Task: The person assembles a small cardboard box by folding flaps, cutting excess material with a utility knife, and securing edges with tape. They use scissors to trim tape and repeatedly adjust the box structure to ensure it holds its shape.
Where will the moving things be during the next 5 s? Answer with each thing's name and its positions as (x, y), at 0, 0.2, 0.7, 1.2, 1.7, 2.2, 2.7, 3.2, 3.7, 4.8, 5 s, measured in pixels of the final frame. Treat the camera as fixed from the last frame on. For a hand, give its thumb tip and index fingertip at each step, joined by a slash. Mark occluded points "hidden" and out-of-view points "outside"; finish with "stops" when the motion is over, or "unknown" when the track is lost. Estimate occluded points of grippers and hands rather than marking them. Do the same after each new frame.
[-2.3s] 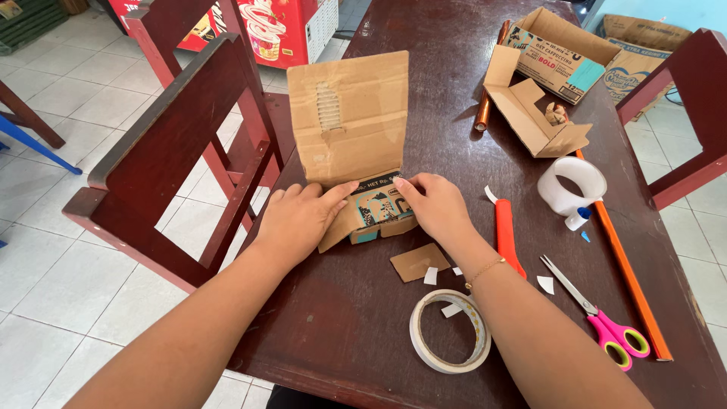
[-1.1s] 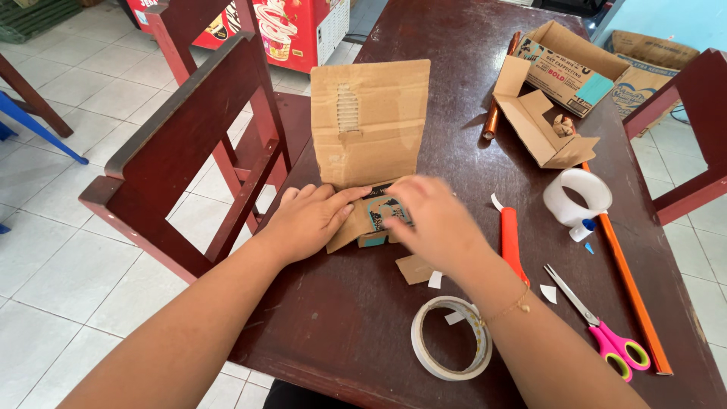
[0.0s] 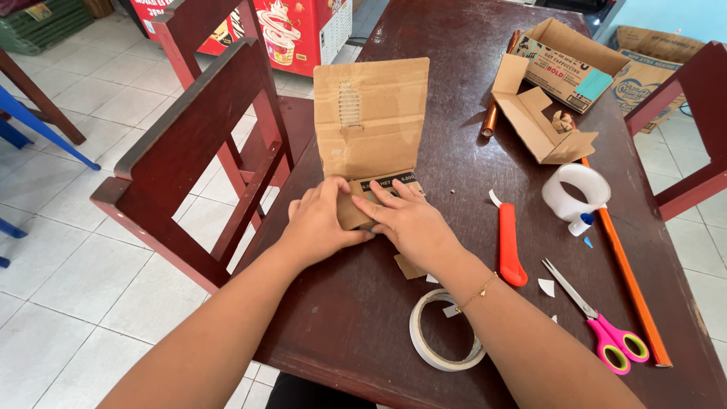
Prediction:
small printed cardboard box with long flap: (371, 176) (372, 174) (378, 175) (384, 153) (457, 132) (460, 148) (443, 165) (448, 169) (448, 162) (465, 145) (445, 189)
left hand: (368, 239)/(346, 190) (369, 237)/(352, 184) (371, 234)/(354, 181) (371, 211)/(345, 163) (404, 140)/(403, 127) (405, 149)/(409, 148) (381, 143)/(398, 138) (415, 161)/(414, 148) (411, 150)/(421, 161) (410, 149)/(407, 138) (383, 136)/(423, 133)
right hand: (375, 230)/(356, 198) (377, 235)/(356, 193) (414, 191)/(434, 195) (426, 175)/(420, 169) (468, 168)/(438, 154) (477, 162)/(451, 166) (475, 162)/(458, 162) (477, 156)/(467, 163) (472, 161)/(464, 172) (485, 165)/(466, 161) (463, 179)/(466, 151)

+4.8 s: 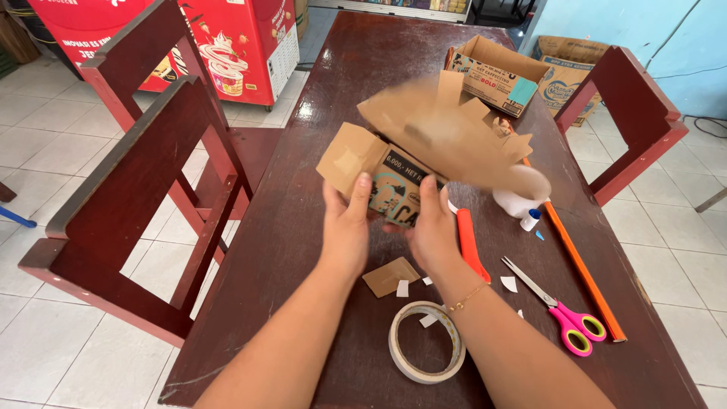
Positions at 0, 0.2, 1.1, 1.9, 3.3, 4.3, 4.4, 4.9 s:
small printed cardboard box with long flap: (409, 165) (397, 208) (324, 185) (364, 221) (366, 221) stops
orange utility knife: (468, 242) (468, 242) (468, 242) (471, 226) (423, 243) (412, 241) stops
left hand: (357, 175)/(355, 164) (330, 166)/(369, 158) (352, 245)/(356, 220) (388, 236)/(386, 204) (386, 245)/(375, 193) (384, 238)/(374, 196) stops
right hand: (431, 181)/(414, 178) (412, 197)/(412, 170) (385, 212)/(374, 205) (444, 265)/(470, 234) (434, 295)/(438, 248) (421, 286)/(426, 242) (424, 286)/(428, 242) (434, 288)/(428, 241)

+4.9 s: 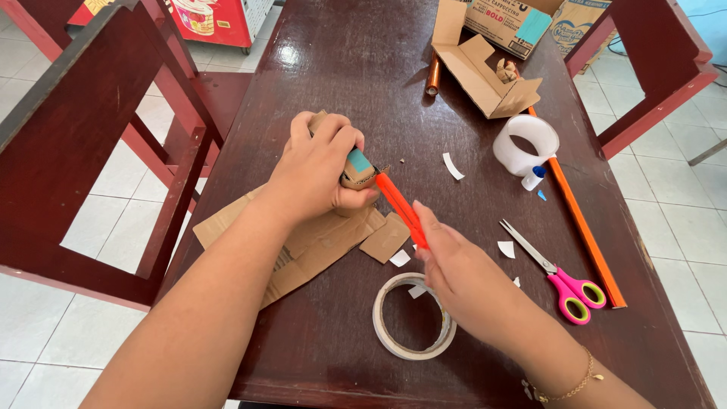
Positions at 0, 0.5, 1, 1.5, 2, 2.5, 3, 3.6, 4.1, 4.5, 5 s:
small printed cardboard box with long flap: (352, 176) (353, 176) (353, 173) (353, 175) (354, 173) (351, 180) (358, 225) (352, 242) stops
orange utility knife: (401, 207) (414, 212) (398, 201) (397, 206) (399, 205) (412, 209) (426, 216) (431, 234) (424, 239) (421, 252) (418, 254)
left hand: (372, 198)/(356, 150) (368, 187)/(353, 142) (366, 188)/(353, 144) (368, 188)/(352, 146) (371, 188)/(352, 143) (386, 190)/(351, 136) (399, 182)/(391, 175) (409, 183)/(399, 181) stops
right hand: (424, 256)/(418, 202) (437, 260)/(430, 207) (422, 251)/(413, 199) (422, 261)/(415, 206) (421, 266)/(413, 205) (425, 283)/(419, 213) (426, 281)/(426, 217) (429, 284)/(428, 228) (423, 282)/(423, 232) (436, 306)/(426, 243) (435, 306)/(425, 248)

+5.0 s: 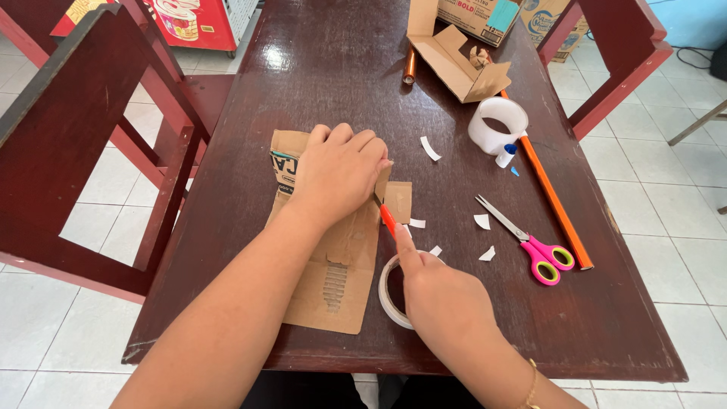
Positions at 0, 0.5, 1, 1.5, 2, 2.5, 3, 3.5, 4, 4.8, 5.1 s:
small printed cardboard box with long flap: (335, 226) (334, 220) (331, 222) (331, 186) (309, 173) (316, 180) (315, 191) (332, 172) (348, 143) (352, 143) (359, 128)
orange utility knife: (389, 219) (415, 220) (424, 181) stops
left hand: (386, 163)/(375, 161) (385, 153)/(375, 152) (389, 163)/(369, 160) (335, 130)/(339, 116) (168, 98)/(193, 82) (209, 104)/(228, 136) (279, 162)/(288, 121) (299, 160)/(296, 146) (306, 157)/(304, 122) (338, 152)/(311, 141) (332, 130)/(309, 104)
right hand: (416, 280)/(405, 226) (449, 272)/(438, 215) (391, 180)/(389, 155) (351, 196)/(373, 155) (346, 176)/(359, 126) (344, 187)/(339, 148) (345, 192)/(341, 152) (352, 184)/(355, 127) (389, 141)/(381, 131) (359, 162)/(356, 138) (374, 147)/(369, 123)

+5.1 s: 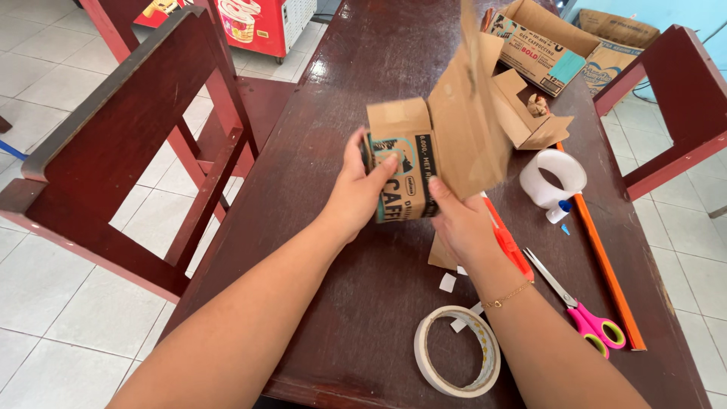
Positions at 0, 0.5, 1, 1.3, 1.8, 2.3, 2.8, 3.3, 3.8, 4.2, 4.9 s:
small printed cardboard box with long flap: (420, 159) (424, 152) (430, 163) (415, 150) (456, 135) (409, 161) (396, 173) (405, 166) (434, 177) (431, 182) (414, 186)
narrow cardboard offcut strip: hidden hidden hidden hidden hidden hidden hidden (376, 147) (348, 136) (351, 152) (351, 152)
left hand: (394, 158)/(370, 126) (403, 158)/(370, 119) (386, 165)/(370, 131) (373, 157)/(350, 131) (425, 218)/(427, 171) (380, 155)/(374, 109) (370, 168)/(373, 149) (374, 152)/(373, 142) (328, 132)/(327, 117) (425, 196)/(406, 128) (398, 169)/(378, 113)
right hand: (434, 182)/(431, 155) (428, 185)/(426, 162) (479, 166)/(469, 146) (546, 151)/(562, 131) (419, 185)/(444, 137) (409, 213)/(420, 168) (400, 222)/(408, 173) (404, 213)/(420, 169) (444, 199)/(447, 152) (440, 197)/(447, 152) (439, 170)/(427, 154)

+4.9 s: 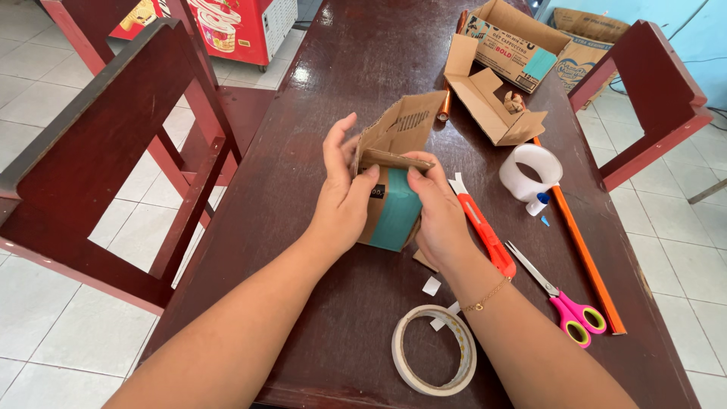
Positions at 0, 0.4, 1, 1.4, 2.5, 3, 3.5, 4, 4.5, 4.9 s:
left hand: (375, 171)/(353, 118) (403, 192)/(391, 147) (397, 189)/(389, 148) (395, 187)/(386, 141) (386, 173)/(365, 130) (387, 175)/(374, 148) (387, 175)/(374, 148) (386, 176)/(375, 148) (400, 197)/(378, 148) (399, 193)/(378, 147)
right hand: (415, 171)/(403, 156) (417, 170)/(411, 160) (410, 190)/(407, 165) (412, 187)/(402, 169) (411, 190)/(401, 178) (411, 189)/(404, 182) (410, 190)/(405, 184) (411, 190)/(405, 184) (437, 177)/(438, 150) (424, 218)/(417, 218)

